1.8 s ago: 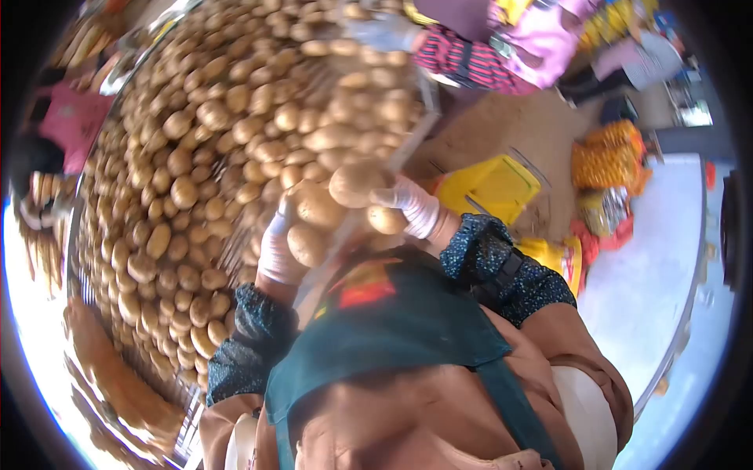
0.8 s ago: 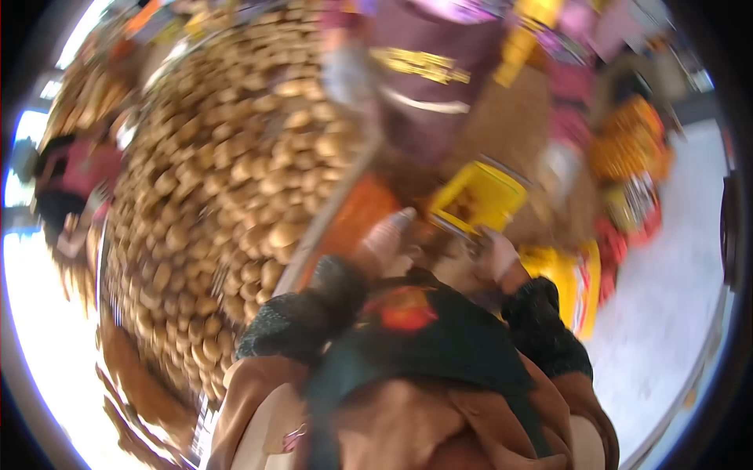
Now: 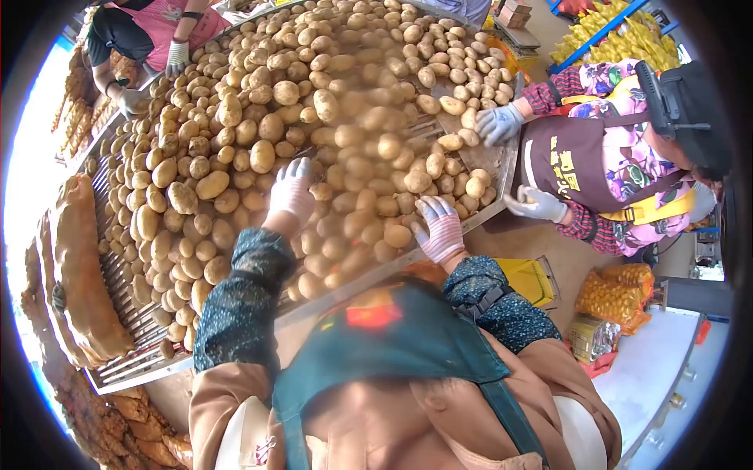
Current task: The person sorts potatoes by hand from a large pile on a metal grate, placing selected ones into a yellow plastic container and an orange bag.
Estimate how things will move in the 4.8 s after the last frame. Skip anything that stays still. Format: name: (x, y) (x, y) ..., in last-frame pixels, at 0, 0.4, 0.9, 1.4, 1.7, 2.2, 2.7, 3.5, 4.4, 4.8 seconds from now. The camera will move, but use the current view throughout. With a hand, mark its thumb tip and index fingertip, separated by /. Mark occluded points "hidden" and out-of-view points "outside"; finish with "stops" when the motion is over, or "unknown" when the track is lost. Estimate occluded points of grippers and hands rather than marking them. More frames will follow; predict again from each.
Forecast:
pair of oval potatoes: hidden hidden hidden hidden hidden (263, 227) (275, 230) (254, 248) (253, 257) (267, 266)
left hand: (303, 186)/(306, 156) (309, 180)/(310, 150) (279, 231)/(265, 195) (285, 237)/(267, 204) (286, 234)/(268, 207) (260, 221)/(260, 214) (265, 208)/(283, 196) (235, 228)/(263, 222) (229, 235)/(261, 237) (245, 243)/(275, 248)
right hand: (415, 224)/(420, 202) (413, 224)/(416, 204) (313, 177)/(308, 155) (381, 147)/(392, 137) (332, 181)/(335, 161) (325, 143)/(318, 128) (295, 205)/(291, 170) (384, 158)/(382, 142) (401, 195)/(402, 176) (380, 190)/(369, 178)

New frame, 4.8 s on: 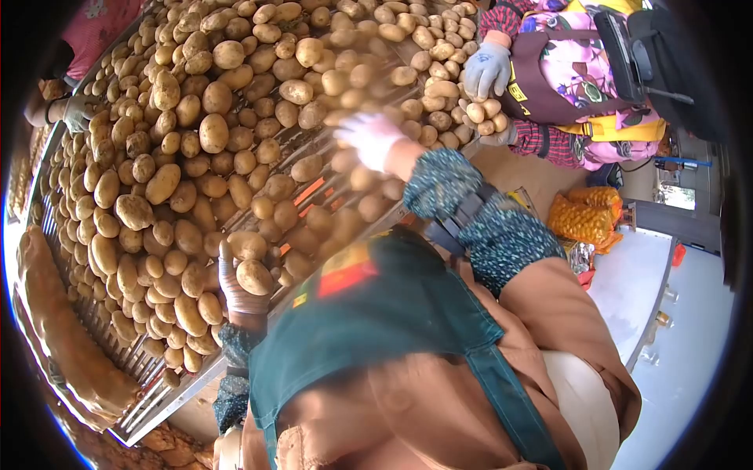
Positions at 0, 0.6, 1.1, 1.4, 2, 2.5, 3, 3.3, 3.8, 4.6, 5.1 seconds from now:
pair of oval potatoes: (251, 261) (258, 277) (262, 286) (260, 296) (374, 218) (504, 236) hidden hidden hidden hidden hidden
pair of yellow potatoes: hidden hidden hidden (354, 155) (460, 219) (504, 257) hidden hidden hidden hidden hidden
rough muddy potato: hidden hidden hidden hidden hidden hidden hidden hidden (266, 258) (254, 241) (298, 188)
left hand: (219, 242)/(254, 238) (227, 260)/(259, 251) (231, 271)/(265, 258) (228, 283)/(257, 268) (346, 189)/(383, 184) (509, 208)/(511, 222) (448, 204)/(439, 195) (313, 245)/(297, 235) (273, 277)/(242, 262) (263, 240)/(273, 217) (280, 183)/(295, 164)
right hand: (356, 145)/(341, 133) (415, 169)/(415, 167) (347, 220)/(345, 214) (344, 155)/(341, 151) (464, 208)/(442, 216) (511, 242)/(502, 244) (514, 227)/(507, 227) (474, 199)/(469, 194) (325, 242)/(302, 237) (345, 182)/(335, 192) (304, 214)/(287, 205)

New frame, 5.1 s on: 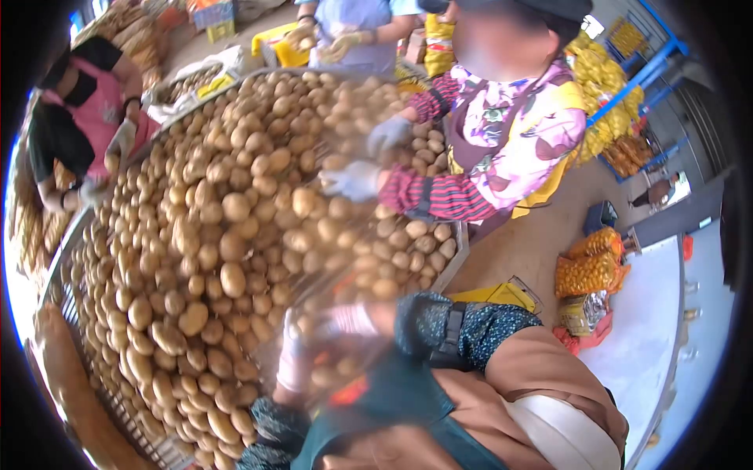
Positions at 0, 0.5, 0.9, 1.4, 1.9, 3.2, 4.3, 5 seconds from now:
handful of smooth potatoes: hidden hidden hidden hidden hidden hidden (292, 305) (306, 292)
left hand: (294, 323)/(304, 305) (325, 306)/(307, 280) (333, 295)/(312, 277) (325, 291)/(306, 273) (271, 340)/(257, 327) (255, 334)/(241, 312) (243, 302)/(226, 286) (251, 300)/(254, 279)
right hand: (317, 345)/(302, 338) (357, 187)/(336, 201) (384, 103)/(377, 106) (405, 123)/(401, 127) (294, 295)/(291, 290) (281, 240)/(287, 214) (273, 302)/(272, 304) (303, 265)/(283, 282)

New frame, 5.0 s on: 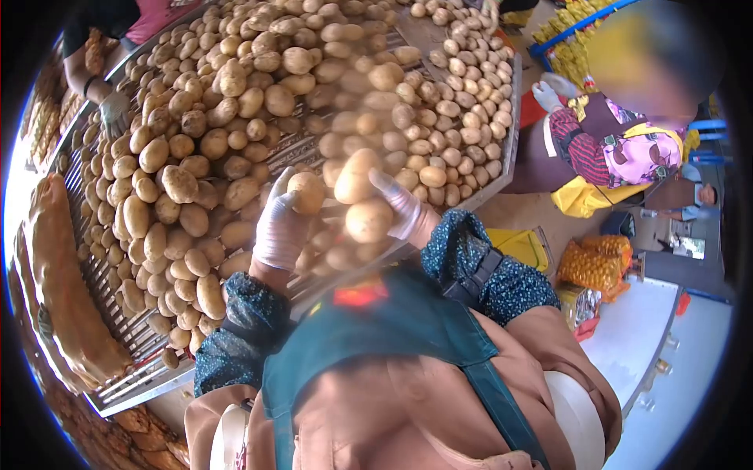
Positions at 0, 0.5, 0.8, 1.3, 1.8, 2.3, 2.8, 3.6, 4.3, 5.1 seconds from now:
handful of smooth potatoes: (364, 200) (410, 215) (442, 228) (471, 243) (486, 244) (474, 240) (516, 264) (529, 276) hidden hidden
left hand: (294, 192)/(301, 166) (305, 202)/(281, 174) (259, 170)/(226, 150) (271, 159)/(281, 155) (330, 53)/(352, 53) (353, 157)/(348, 139) (367, 240)/(360, 214) (386, 253)/(372, 233) (386, 252)/(370, 236) (383, 262)/(382, 232)
right hand: (373, 167)/(336, 179) (443, 192)/(397, 188) (474, 207)/(432, 198) (506, 223)/(464, 207) (519, 231)/(478, 219) (505, 226)/(468, 216) (538, 255)/(517, 250) (545, 271)/(534, 267) (517, 280)/(517, 275) (412, 326)/(410, 323)

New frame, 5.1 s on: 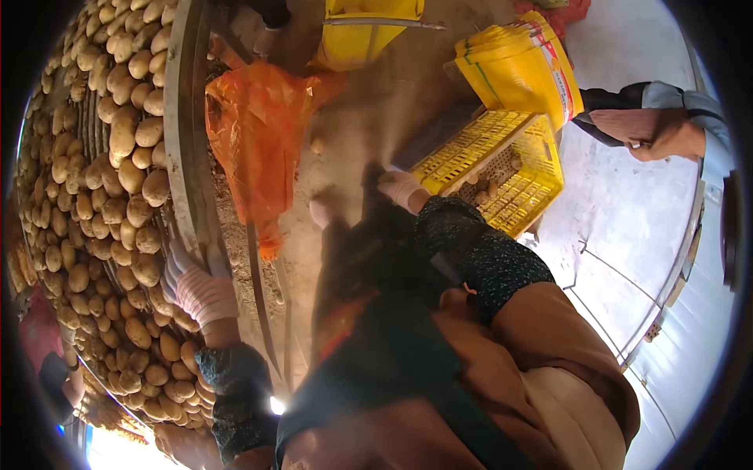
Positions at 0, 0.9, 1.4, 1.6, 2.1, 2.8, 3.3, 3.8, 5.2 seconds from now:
oblong tan potato: (316, 146) (316, 146) (318, 143) (319, 141) (323, 133) outside hidden hidden hidden
left hand: (209, 246)/(170, 238) (209, 240)/(182, 238) (203, 235)/(177, 235) (202, 238)/(176, 237) (205, 264)/(173, 256) (209, 249)/(170, 244) (193, 258)/(165, 254) (197, 364)/(180, 372) (133, 330)/(137, 327)
right hand: (380, 187)/(378, 183) (331, 159)/(327, 156) (311, 152)/(309, 147) (318, 151)/(314, 145) (331, 113)/(303, 139) outside (186, 96)/(174, 86) (162, 296)/(148, 312) (94, 304)/(109, 297)

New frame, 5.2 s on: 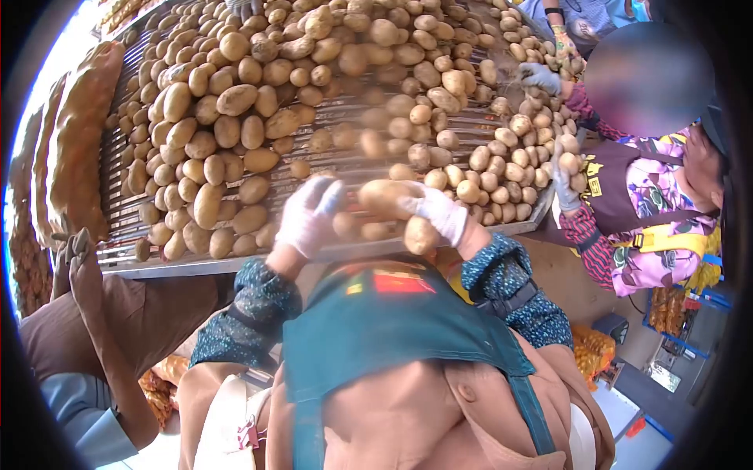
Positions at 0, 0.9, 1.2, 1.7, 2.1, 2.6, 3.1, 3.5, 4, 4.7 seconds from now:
handful of long potatoes: (402, 210) (509, 320) (522, 327) (533, 342) hidden hidden hidden hidden hidden hidden
oval golden potato: hidden (417, 228) (490, 271) (531, 321) (539, 318) (518, 296) (500, 287) (517, 303) hidden hidden
left hand: (335, 190)/(325, 179) (420, 221)/(418, 220) (500, 265)/(491, 262) (531, 316)/(525, 294) (539, 330)/(541, 301) (518, 319)/(522, 279) (496, 302)/(497, 268) (447, 276)/(450, 256) (243, 255)/(222, 237) (237, 227)/(200, 216)
right hand: (403, 199)/(385, 190) (525, 315)/(517, 311) (540, 329)/(531, 318) (543, 346)/(539, 333) (556, 322)/(534, 313) (526, 296)/(521, 282) (503, 293)/(499, 267) (509, 305)/(526, 296) (489, 268)/(492, 265) (263, 235)/(254, 220)

